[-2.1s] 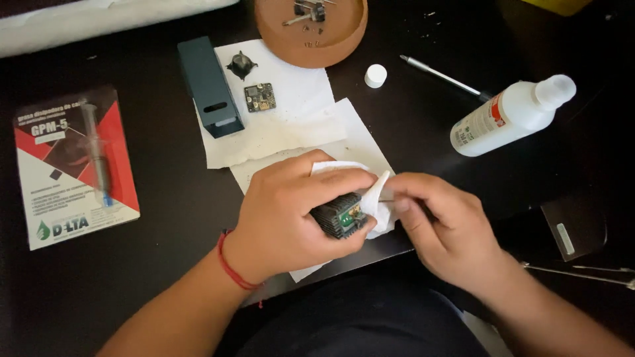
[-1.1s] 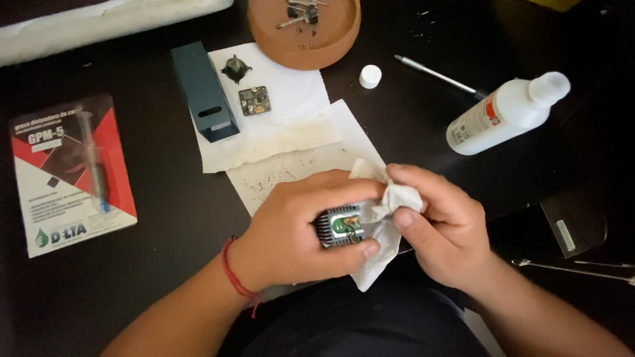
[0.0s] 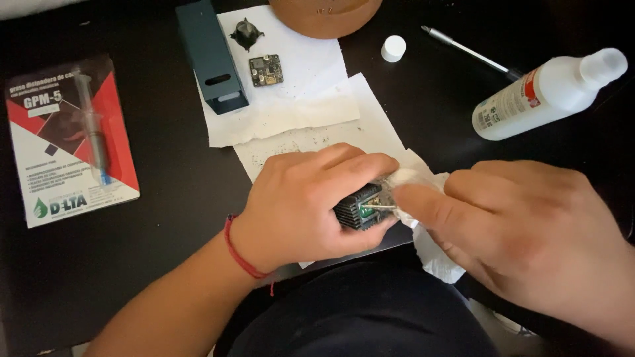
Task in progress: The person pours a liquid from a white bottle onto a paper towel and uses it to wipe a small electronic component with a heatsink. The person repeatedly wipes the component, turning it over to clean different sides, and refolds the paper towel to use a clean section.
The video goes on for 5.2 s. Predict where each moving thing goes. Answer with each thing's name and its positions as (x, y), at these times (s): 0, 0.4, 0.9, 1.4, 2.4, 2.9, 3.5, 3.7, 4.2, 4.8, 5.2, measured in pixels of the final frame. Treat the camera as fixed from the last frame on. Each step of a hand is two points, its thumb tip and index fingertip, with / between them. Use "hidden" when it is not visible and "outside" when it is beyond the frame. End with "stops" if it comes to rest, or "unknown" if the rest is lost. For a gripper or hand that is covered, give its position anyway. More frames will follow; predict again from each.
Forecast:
black finned heatsink module with green circuit board: (360, 207) (364, 205) (357, 202) (356, 215) (337, 194) (316, 169) (345, 219) (363, 251) (368, 241) (358, 222) (360, 232)
crumpled white paper towel: (425, 216) (422, 215) (430, 206) (418, 197) (403, 209) (407, 176) (424, 165) (436, 152) (411, 172) (413, 199) (416, 199)
thin metal hex key: (381, 206) (379, 204) (397, 182) (376, 157) (422, 147) hidden hidden hidden (390, 147) stops
left hand: (390, 216)/(386, 176) (387, 207)/(384, 170) (387, 200)/(379, 168) (399, 243)/(414, 191) (381, 218)/(389, 175) (355, 187)/(379, 141) (394, 232)/(398, 162) (405, 256)/(421, 200) (398, 254)/(413, 187) (395, 251)/(402, 193) (398, 260)/(408, 184)
right hand: (432, 208)/(401, 191) (434, 206)/(399, 196) (447, 190)/(420, 177) (413, 175)/(418, 119) (453, 132)/(444, 130) (422, 151)/(414, 145) (441, 150)/(441, 177) (468, 130)/(467, 139) (494, 211)/(439, 171) (411, 198)/(405, 195) (398, 196)/(386, 163)

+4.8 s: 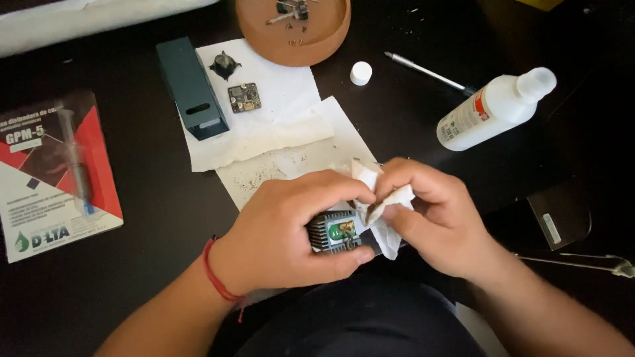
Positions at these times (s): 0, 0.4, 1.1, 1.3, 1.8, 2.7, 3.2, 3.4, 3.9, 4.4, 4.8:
black finned heatsink module with green circuit board: (333, 231) (335, 240) (343, 233) (341, 226) (339, 215) (341, 214) (340, 216) (334, 214) (333, 233) (340, 230) (334, 194)
crumpled white paper towel: (382, 206) (384, 207) (379, 232) (378, 225) (370, 207) (372, 210) (382, 190) (382, 197) (379, 241) (390, 220) (365, 204)
left hand: (369, 255)/(371, 202) (372, 263)/(374, 193) (368, 249)/(346, 230) (364, 242)/(334, 226) (354, 224)/(329, 195) (356, 224)/(320, 202) (367, 222)/(320, 208) (362, 229)/(322, 208) (367, 248)/(345, 220) (374, 247)/(347, 213) (337, 214)/(314, 181)
right hand: (381, 205)/(375, 204) (370, 205)/(357, 176) (382, 223)/(354, 222) (366, 230)/(354, 223) (349, 203)/(344, 196) (360, 206)/(342, 203) (349, 200)/(353, 196) (360, 195)/(351, 191) (351, 233)/(340, 221) (365, 214)/(352, 213) (354, 196)/(346, 195)

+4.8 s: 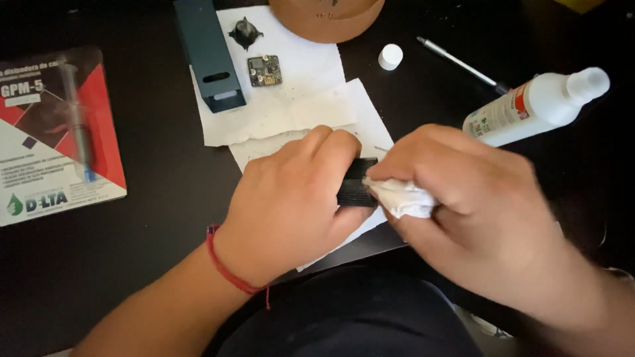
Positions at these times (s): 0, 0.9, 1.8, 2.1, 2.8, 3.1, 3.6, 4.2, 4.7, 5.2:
black finned heatsink module with green circuit board: (357, 183) (380, 164) (374, 156) (357, 133) (377, 170) (384, 176) (383, 173) (364, 145) (362, 139) (369, 143)
crumpled white paper towel: (402, 197) (446, 158) (419, 168) (403, 177) (435, 202) (458, 212) (452, 205) (430, 197) (418, 173) (422, 176)
left hand: (358, 205)/(338, 168) (363, 168)/(388, 121) (378, 186)/(375, 137) (362, 163)/(347, 108) (354, 176)/(365, 141) (345, 182)/(368, 148) (351, 179)/(367, 149) (366, 164)/(361, 128) (372, 174)/(345, 147) (380, 180)/(353, 153)
right hand: (389, 188)/(382, 186) (416, 133)/(421, 128) (416, 171)/(414, 149) (407, 178)/(399, 158) (399, 220)/(422, 164) (449, 205)/(448, 190) (427, 195)/(432, 182) (404, 175)/(409, 165) (390, 141)/(405, 146) (397, 143)/(410, 142)

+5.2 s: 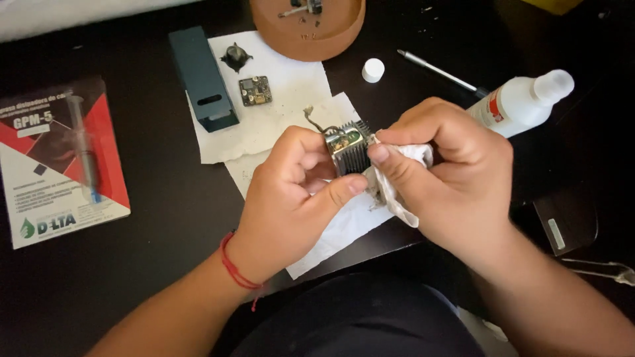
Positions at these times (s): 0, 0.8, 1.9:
black finned heatsink module with green circuit board: (348, 150) (369, 163) hidden
crumpled white paper towel: (397, 177) (419, 193) (428, 220)
left hand: (361, 183)/(334, 160) (368, 193)/(361, 147) unknown
right hand: (372, 148)/(383, 146) (399, 168)/(417, 161) (428, 208)/(435, 200)

